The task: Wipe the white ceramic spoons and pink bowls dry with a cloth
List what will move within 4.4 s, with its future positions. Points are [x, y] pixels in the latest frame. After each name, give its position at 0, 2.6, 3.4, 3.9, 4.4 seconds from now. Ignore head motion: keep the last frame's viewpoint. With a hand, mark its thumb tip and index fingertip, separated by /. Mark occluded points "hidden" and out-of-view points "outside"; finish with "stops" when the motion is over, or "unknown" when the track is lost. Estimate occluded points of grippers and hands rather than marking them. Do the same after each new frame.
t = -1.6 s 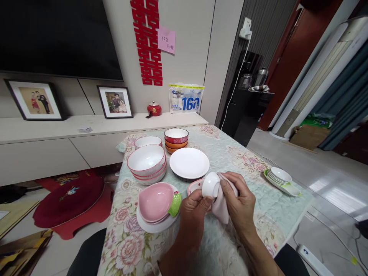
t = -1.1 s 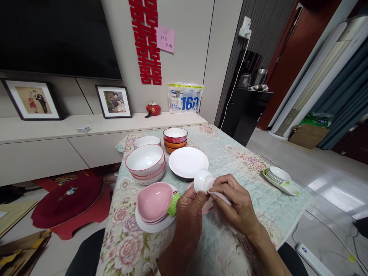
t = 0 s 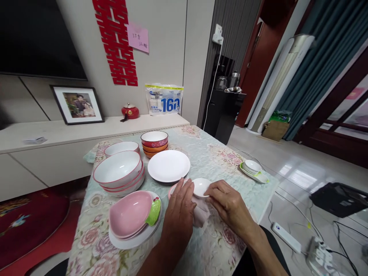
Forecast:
small white ceramic spoon dish: [201, 187] [252, 165] stops
pale pink cloth: [200, 213] hidden [192, 212] stops
pink radish-shaped bowl with green handle: [132, 212] hidden [155, 173] [175, 174] [175, 181]
left hand: [191, 202]/[194, 188] [177, 202]/[190, 194] [191, 209]/[192, 188] [155, 173]/[177, 161] [153, 179]/[167, 169]

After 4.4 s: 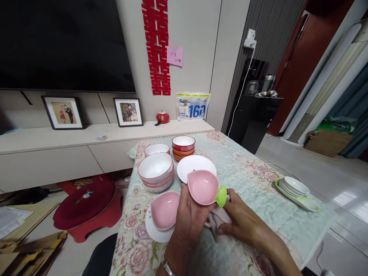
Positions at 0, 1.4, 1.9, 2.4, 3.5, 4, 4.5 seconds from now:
pale pink cloth: [220, 222] [223, 195] [221, 205] [222, 223] [216, 198] [216, 207] [217, 200]
pink radish-shaped bowl with green handle: [204, 187] [204, 191] [214, 195] [210, 192] [214, 210] [214, 205] [214, 201]
left hand: [184, 181]/[196, 174] [196, 186]/[192, 171] [212, 194]/[210, 177] [213, 195]/[206, 176] [200, 187]/[219, 183] unknown
right hand: [222, 222]/[215, 206] [223, 196]/[219, 199] [220, 202]/[216, 209] [213, 206]/[206, 205] [214, 198]/[212, 196] [225, 213]/[219, 219] [218, 202]/[211, 201]

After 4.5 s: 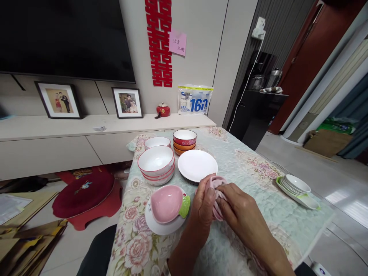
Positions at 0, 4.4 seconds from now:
pale pink cloth: [219, 195] [243, 191]
right hand: [220, 197]/[213, 196] [239, 181]/[240, 169]

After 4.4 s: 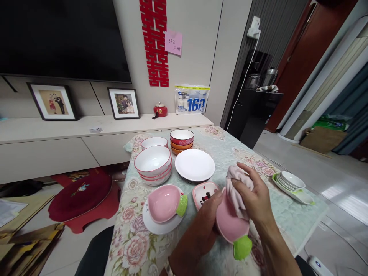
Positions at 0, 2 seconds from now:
pale pink cloth: [238, 189] [230, 188]
right hand: [235, 179]/[236, 167] [225, 182]/[223, 180]

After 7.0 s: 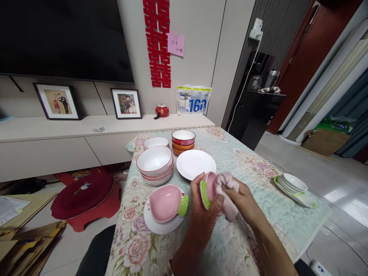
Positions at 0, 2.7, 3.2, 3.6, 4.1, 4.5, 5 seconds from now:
pale pink cloth: [227, 192] [235, 214] [246, 192] [241, 191] [234, 189] [216, 189] [235, 194]
pink radish-shaped bowl with green handle: [211, 189] [209, 192] [222, 200] [237, 201] [220, 193] [218, 186] [221, 195]
left hand: [223, 194]/[206, 175] [204, 186]/[214, 180] [210, 183]/[235, 192] [237, 212]/[238, 198] [228, 199]/[228, 192] [226, 194]/[230, 187] [232, 201]/[232, 201]
right hand: [221, 186]/[219, 185] [227, 206]/[221, 200] [236, 186]/[240, 188] unknown

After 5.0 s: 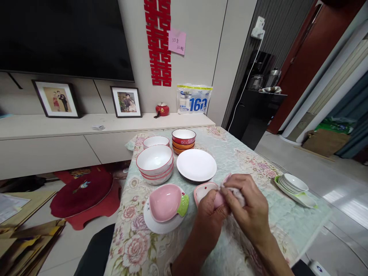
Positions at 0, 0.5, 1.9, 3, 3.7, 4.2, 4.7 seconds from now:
pale pink cloth: [236, 195] [243, 187] hidden [244, 182] [246, 188] [246, 189] [239, 198]
pink radish-shaped bowl with green handle: [222, 195] [225, 196] [226, 194] [232, 202] [226, 195] [225, 196] [221, 198]
left hand: [233, 202]/[233, 202] [232, 204]/[230, 200] [232, 203]/[231, 198] [238, 208]/[233, 199] [230, 206]/[224, 209] [231, 206]/[225, 209] [233, 205]/[227, 206]
right hand: [227, 188]/[225, 188] [233, 179]/[231, 180] unknown

